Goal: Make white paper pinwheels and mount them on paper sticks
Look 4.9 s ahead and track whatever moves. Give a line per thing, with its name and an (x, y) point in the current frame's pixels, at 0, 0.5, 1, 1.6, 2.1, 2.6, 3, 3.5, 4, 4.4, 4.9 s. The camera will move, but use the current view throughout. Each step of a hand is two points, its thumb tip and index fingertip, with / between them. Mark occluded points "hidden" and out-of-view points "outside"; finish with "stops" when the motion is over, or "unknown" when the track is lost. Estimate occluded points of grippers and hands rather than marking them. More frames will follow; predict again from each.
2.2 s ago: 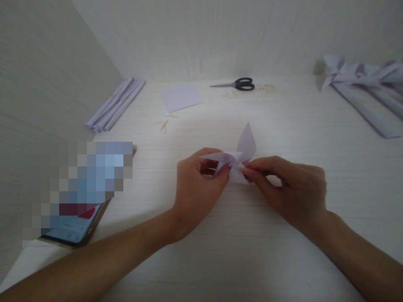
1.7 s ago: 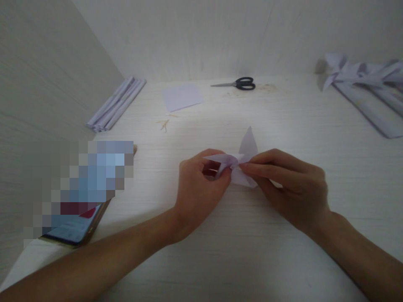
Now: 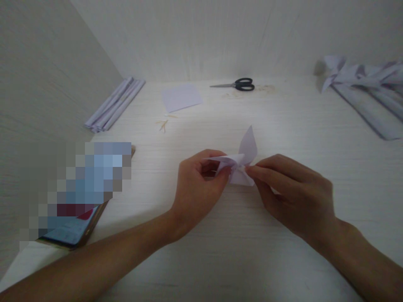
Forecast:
left hand: (232, 168)/(233, 162) (233, 169)/(234, 161) (233, 168)/(234, 160) (232, 168)/(234, 161) (232, 169)/(235, 162) (232, 169)/(235, 164) (233, 170)/(237, 168) (231, 171)/(237, 172) (230, 171)/(237, 170) (228, 168)/(233, 164) (228, 167)/(231, 162)
right hand: (258, 173)/(245, 175) (256, 173)/(246, 176) (256, 172)/(247, 177) (253, 171)/(249, 175) (249, 169)/(251, 177) (252, 175)/(242, 177) (251, 175)/(245, 180) (246, 175)/(246, 177) stops

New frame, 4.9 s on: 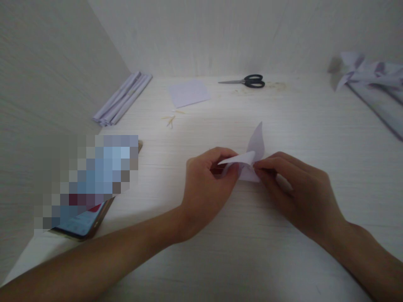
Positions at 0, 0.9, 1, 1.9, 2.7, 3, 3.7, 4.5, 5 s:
left hand: (239, 165)/(243, 160) (242, 161)/(251, 159) (242, 159)/(251, 162) (242, 155)/(244, 175) (244, 159)/(248, 174) (246, 159)/(249, 176) (249, 159)/(256, 169) (247, 158)/(260, 162) (244, 155)/(251, 163)
right hand: (259, 172)/(254, 173) (259, 168)/(254, 171) (257, 168)/(252, 170) (257, 166)/(253, 169) (256, 168)/(259, 167) (256, 167)/(260, 169) (255, 170)/(257, 176) (254, 175)/(257, 184) (260, 173)/(250, 174)

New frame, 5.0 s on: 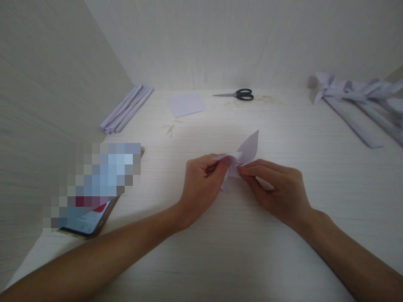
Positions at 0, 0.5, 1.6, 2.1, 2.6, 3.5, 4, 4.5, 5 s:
white paper pinwheel: (236, 161) (240, 160) (253, 166) (254, 168) (255, 168) (257, 166) (257, 166) (256, 164) (256, 162)
left hand: (232, 159)/(239, 166) (235, 167)/(246, 156) (239, 183)/(258, 166) (240, 185)/(259, 170) (238, 186)/(258, 169) (237, 186)/(255, 168) (238, 183)/(256, 170) (238, 181)/(254, 168) (239, 179)/(257, 163)
right hand: (246, 174)/(238, 175) (248, 170)/(243, 170) (245, 172)/(240, 164) (242, 176)/(237, 166) (244, 176)/(237, 166) (259, 168)/(245, 171) (259, 168)/(253, 170) (259, 168)/(250, 175) (259, 166)/(249, 168)

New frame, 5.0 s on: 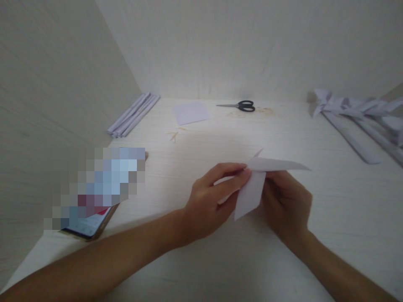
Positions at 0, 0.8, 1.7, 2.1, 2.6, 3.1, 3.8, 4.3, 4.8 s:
white paper pinwheel: (256, 174) (249, 180) (249, 185) (249, 181) (249, 181) (249, 183) (244, 177) (245, 185) (246, 189)
left hand: (239, 189)/(257, 175) (239, 186)/(243, 187) (237, 188)/(243, 191) (238, 186)/(241, 190) (234, 184)/(239, 188) (241, 188)/(240, 191) (234, 181)/(239, 186) (241, 190)/(246, 193) (243, 193)/(248, 194)
right hand: (259, 177)/(249, 179) (260, 188)/(251, 189) (255, 184)/(253, 177) (262, 182)/(253, 179) (257, 181)/(257, 173) (258, 178)/(259, 181) (259, 179)/(258, 178) (254, 192)/(254, 187) (253, 194)/(256, 191)

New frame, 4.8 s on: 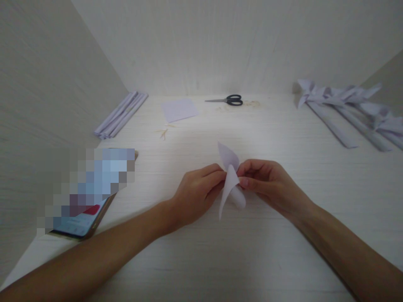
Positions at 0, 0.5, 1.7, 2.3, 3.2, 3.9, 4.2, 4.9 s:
white paper pinwheel: (231, 178) (232, 183) (222, 161) (226, 164) (212, 153) (216, 164) (201, 147) (213, 150)
left hand: (228, 182)/(234, 183) (229, 186)/(231, 186) (224, 170)/(222, 170) (225, 172)/(225, 174) (219, 161)/(218, 168) (222, 169)/(218, 168) (211, 154)/(205, 159) (219, 156)/(213, 167)
right hand: (237, 182)/(240, 179) (235, 187)/(237, 181) (257, 152)/(259, 157) (256, 155)/(257, 159) (276, 146)/(278, 148) stops

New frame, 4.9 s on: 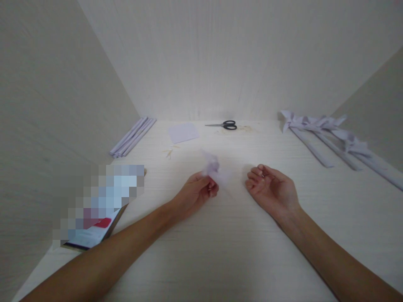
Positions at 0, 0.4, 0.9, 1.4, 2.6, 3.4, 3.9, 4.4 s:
white paper pinwheel: (213, 169) (216, 178) (213, 171) (224, 187) (231, 195) (231, 197) (238, 195) (241, 191)
left hand: (217, 175)/(213, 183) (221, 185)/(218, 184) (217, 176)/(214, 184) (222, 190)/(219, 196) (230, 190)/(226, 203) (224, 182)/(225, 195) (220, 177)/(221, 192) (206, 157)/(207, 164)
right hand: (262, 168)/(267, 169) (262, 168)/(266, 169) (256, 169)/(257, 169) (244, 184)/(232, 182) (236, 197)/(231, 194) (232, 204)/(225, 194) (234, 200)/(233, 191) (238, 193)/(240, 187)

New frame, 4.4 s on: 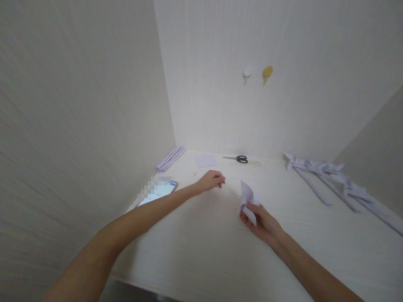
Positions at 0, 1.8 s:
left hand: (224, 178)/(223, 184) (210, 150)/(207, 150)
right hand: (245, 204)/(247, 201) (252, 199)/(253, 198)

